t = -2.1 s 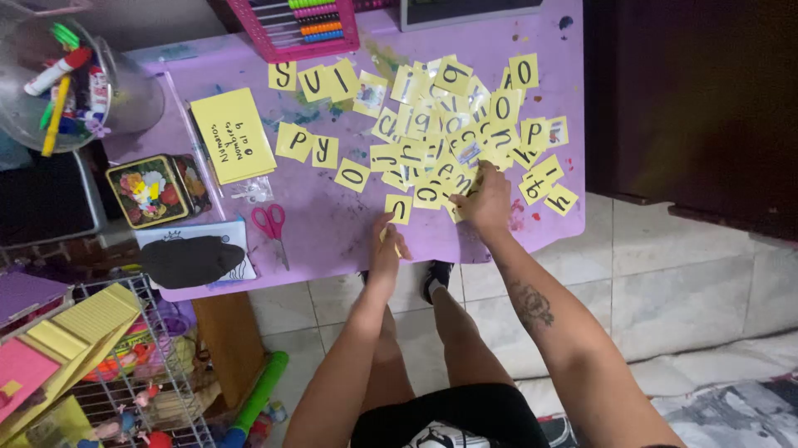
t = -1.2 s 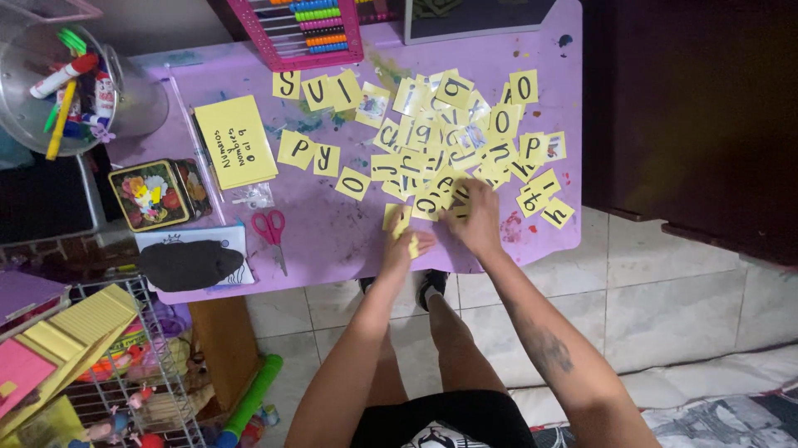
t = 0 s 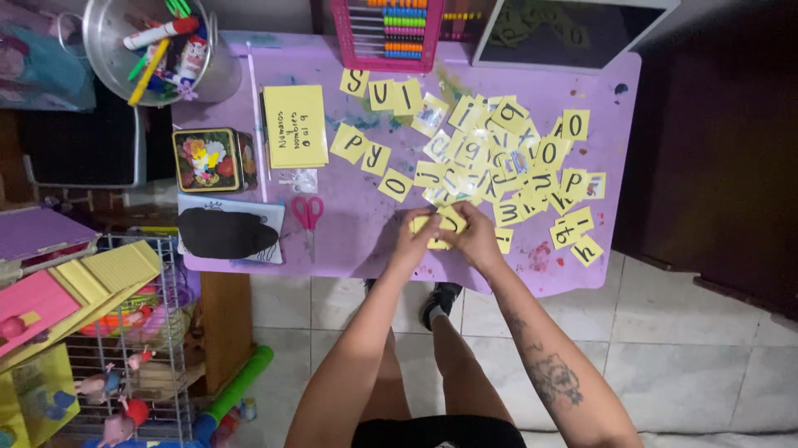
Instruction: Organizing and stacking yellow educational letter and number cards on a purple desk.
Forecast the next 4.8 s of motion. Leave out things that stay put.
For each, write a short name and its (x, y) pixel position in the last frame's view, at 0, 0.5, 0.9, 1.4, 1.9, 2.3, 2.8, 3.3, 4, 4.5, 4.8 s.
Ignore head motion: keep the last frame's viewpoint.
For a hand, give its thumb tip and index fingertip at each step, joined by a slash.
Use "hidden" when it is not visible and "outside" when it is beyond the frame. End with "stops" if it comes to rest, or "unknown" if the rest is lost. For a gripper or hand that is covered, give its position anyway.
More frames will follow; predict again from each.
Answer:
stack of yellow letter cards: (426, 228) (432, 224) (439, 232) (428, 248) (385, 259) (367, 245) (425, 222) (449, 231) (454, 224) (455, 229) (451, 232)
bunch of yellow cards with K: hidden hidden hidden hidden hidden (500, 183) (495, 195) (471, 222) (469, 220) hidden hidden
left hand: (436, 219)/(432, 214) (432, 218)/(433, 206) (424, 220)/(426, 214) (422, 225)/(440, 225) (388, 240)/(392, 245) (372, 224)/(375, 231) (435, 204)/(439, 206) (449, 206)/(454, 198) (447, 217)/(457, 210) (439, 209)/(470, 201) (429, 204)/(458, 206)
right hand: (434, 228)/(448, 210) (441, 229)/(457, 210) (451, 229)/(458, 217) (428, 242)/(431, 228) (491, 188)/(504, 139) (496, 193)/(512, 163) (497, 194)/(520, 181) (462, 216)/(487, 209) (449, 219)/(484, 213) (451, 224)/(471, 204) (464, 244)/(487, 210)

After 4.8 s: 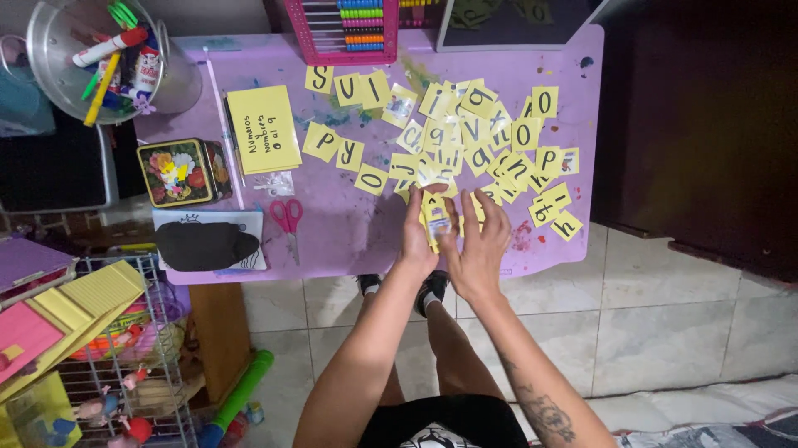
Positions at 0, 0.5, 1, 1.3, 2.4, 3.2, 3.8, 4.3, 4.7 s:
stack of yellow letter cards: (435, 218) (434, 230) (430, 234) (422, 240) (355, 216) (378, 198) (361, 211) (363, 204) (357, 202)
yellow letter card P: (322, 142) (322, 142) (322, 142) (322, 142) (377, 127) hidden hidden hidden hidden
yellow letter card y: (349, 154) (349, 154) (349, 154) (349, 154) (368, 131) hidden hidden hidden hidden
yellow letter card S: (319, 78) (319, 78) (319, 78) (319, 78) (319, 78) (348, 69) (374, 121) (366, 115) (382, 129)
yellow letter card U: (348, 90) (348, 90) (348, 90) (348, 90) (348, 90) (346, 67) (336, 100) hidden hidden
left hand: (411, 190)/(441, 191) (423, 192)/(447, 209) (426, 205)/(445, 202) (434, 218)/(440, 202) (364, 198)/(369, 203) (379, 187)/(382, 180) (363, 196)/(366, 193) (368, 192)/(373, 189) (364, 187)/(367, 187)
right hand: (448, 230)/(470, 193) (445, 252)/(437, 229) (435, 257)/(434, 221) (429, 257)/(426, 220) (383, 142)/(397, 126) (376, 145)/(374, 102) (402, 140)/(394, 99) (373, 127)/(376, 84) (385, 135)/(398, 121)

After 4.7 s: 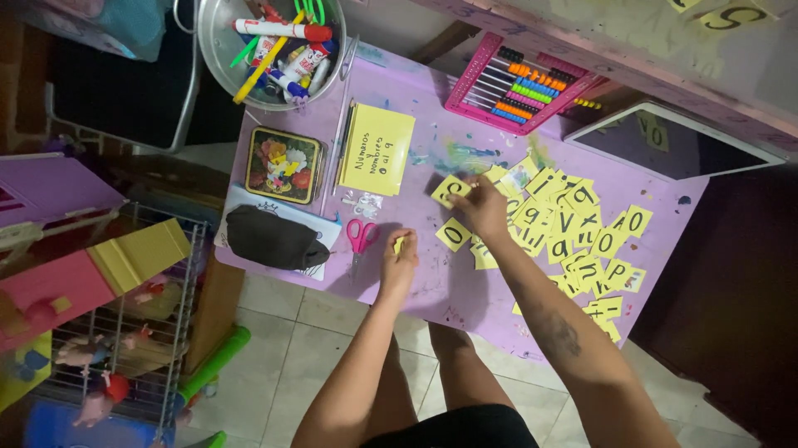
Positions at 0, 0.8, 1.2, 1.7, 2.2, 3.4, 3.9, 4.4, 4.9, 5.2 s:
stack of yellow letter cards: (399, 246) (393, 318) (382, 334) (417, 280) (391, 293) (451, 235) (442, 229) (437, 235) (463, 253) (452, 280)
yellow letter card O: (454, 234) (454, 234) (467, 258) (436, 296) (397, 300) hidden hidden hidden hidden hidden
bunch of yellow cards with i: hidden hidden hidden hidden hidden (474, 221) (473, 238) (479, 257) (471, 252) (454, 286)
left hand: (411, 236)/(412, 235) (387, 299)/(401, 295) (394, 322)/(390, 314) (427, 272)/(418, 261) (385, 274)/(388, 268) (452, 241)/(446, 227) (454, 220)/(445, 212) (439, 207)/(442, 200) (456, 230)/(468, 224) (457, 268)/(464, 258)
right hand: (451, 197)/(466, 188) (411, 302)/(398, 251) (459, 271)/(481, 238) (443, 287)/(435, 288) (418, 247)/(423, 235) (471, 234)/(490, 203) (477, 239)/(481, 226) (485, 260)/(488, 242) (464, 258)/(480, 238) (458, 314)/(469, 251)

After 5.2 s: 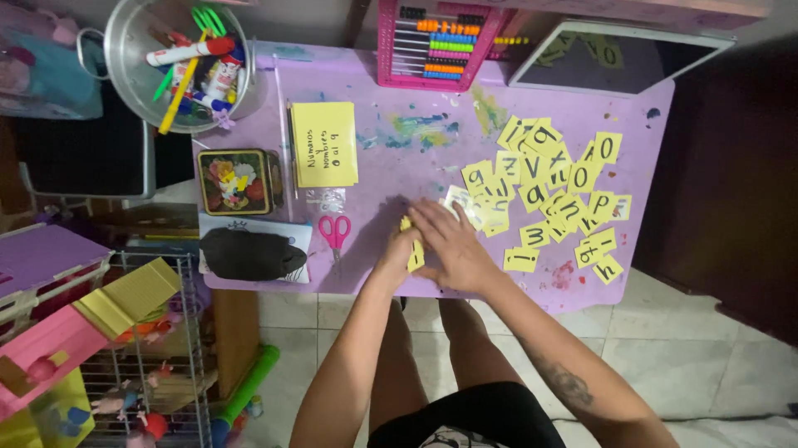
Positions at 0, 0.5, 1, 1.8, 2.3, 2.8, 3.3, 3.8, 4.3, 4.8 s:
stack of yellow letter cards: (413, 244) (420, 237) (420, 230) (405, 219) (399, 227) (425, 233) (427, 251) (392, 249) (420, 241) (450, 197)
bunch of yellow cards with i: (415, 249) (422, 237) (436, 231) (453, 212) (451, 226) (433, 230) (427, 251) hidden hidden hidden
bunch of yellow letter cards: hidden hidden hidden hidden hidden hidden hidden (490, 203) (499, 216) (478, 231)
left hand: (422, 231)/(429, 219) (406, 210)/(424, 213) (414, 207)/(427, 202) (408, 204)/(412, 199) (398, 208)/(405, 196) (413, 209)/(431, 204) (420, 217)/(445, 231) (401, 227)/(399, 232) (427, 223)/(429, 226) (466, 194)/(466, 191)
right hand: (419, 277)/(414, 210) (427, 260)/(419, 209) (435, 256)/(436, 206) (457, 216)/(467, 201) (446, 232)/(461, 211) (421, 244)/(438, 208) (419, 274)/(423, 219) (470, 216)/(512, 178) (497, 207)/(501, 201) (478, 228)/(482, 211)

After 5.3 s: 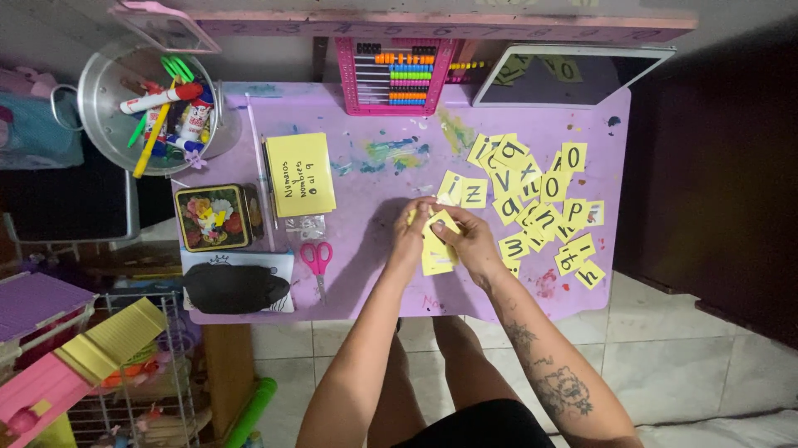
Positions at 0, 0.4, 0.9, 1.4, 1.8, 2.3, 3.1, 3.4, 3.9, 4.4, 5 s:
stack of yellow letter cards: (418, 218) (431, 228) (422, 231) (408, 239) (372, 259) (374, 238) (345, 286) (199, 440) outside outside outside
bunch of yellow letter cards: (440, 240) (442, 224) (449, 215) hidden hidden hidden hidden hidden hidden hidden hidden
bunch of yellow letter and picture cards: hidden hidden hidden (433, 201) (435, 203) (439, 204) (348, 252) (260, 379) outside outside outside
left hand: (426, 206)/(435, 203) (434, 216)/(437, 206) (433, 219)/(439, 211) (416, 222)/(420, 214) (389, 256)/(379, 241) (389, 224)/(381, 220) (362, 277)/(359, 251) (222, 436)/(198, 383) outside outside outside
right hand: (436, 226)/(434, 212) (438, 213)/(446, 195) (457, 206)/(456, 201) (422, 231)/(421, 212) (424, 219)/(457, 189) (437, 208)/(454, 183) (342, 272)/(343, 229) (249, 420)/(247, 365) outside outside outside

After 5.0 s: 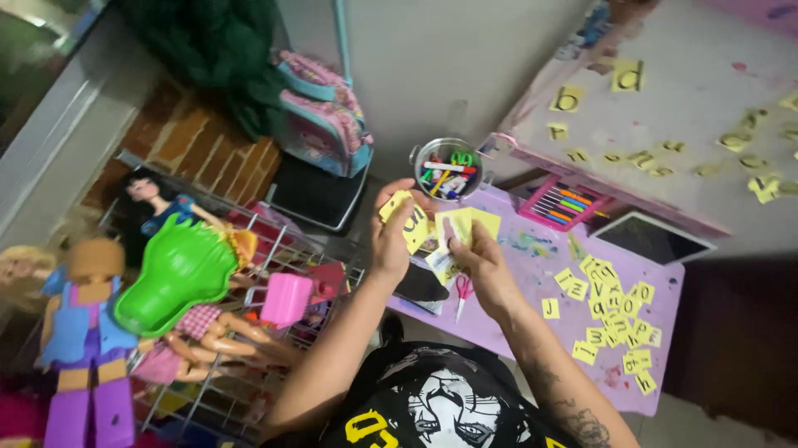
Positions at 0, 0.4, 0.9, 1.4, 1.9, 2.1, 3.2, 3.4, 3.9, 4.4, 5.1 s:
stack of yellow letter cards: (404, 219) (462, 216) (518, 254) (478, 286) (491, 319) (490, 310) (569, 238) (573, 241) (550, 257) (546, 236) (546, 256)
bunch of yellow letter and picture cards: (451, 243) (487, 250) hidden hidden hidden hidden hidden hidden hidden hidden hidden
bunch of yellow cards with q and V: hidden hidden hidden (571, 254) (559, 241) (552, 252) (582, 269) (579, 272) (600, 272) (592, 271) (560, 262)
left hand: (409, 204)/(412, 187) (476, 206)/(479, 194) (522, 252)/(528, 243) (490, 271)/(485, 275) (501, 299)/(495, 309) (505, 298)/(500, 301) (588, 236)/(583, 238) (593, 237)/(601, 235) (564, 261)/(560, 247) (557, 226)/(561, 212) (559, 250)/(561, 245)
right hand: (449, 244)/(444, 228) (494, 246)/(505, 219) (528, 249)/(551, 221) (548, 275)/(572, 269) (549, 248)/(568, 231) (542, 255)/(560, 250) (587, 263)/(596, 258) (586, 266)/(591, 260) (610, 271)/(614, 266) (594, 274)/(600, 271) (562, 264)/(583, 266)

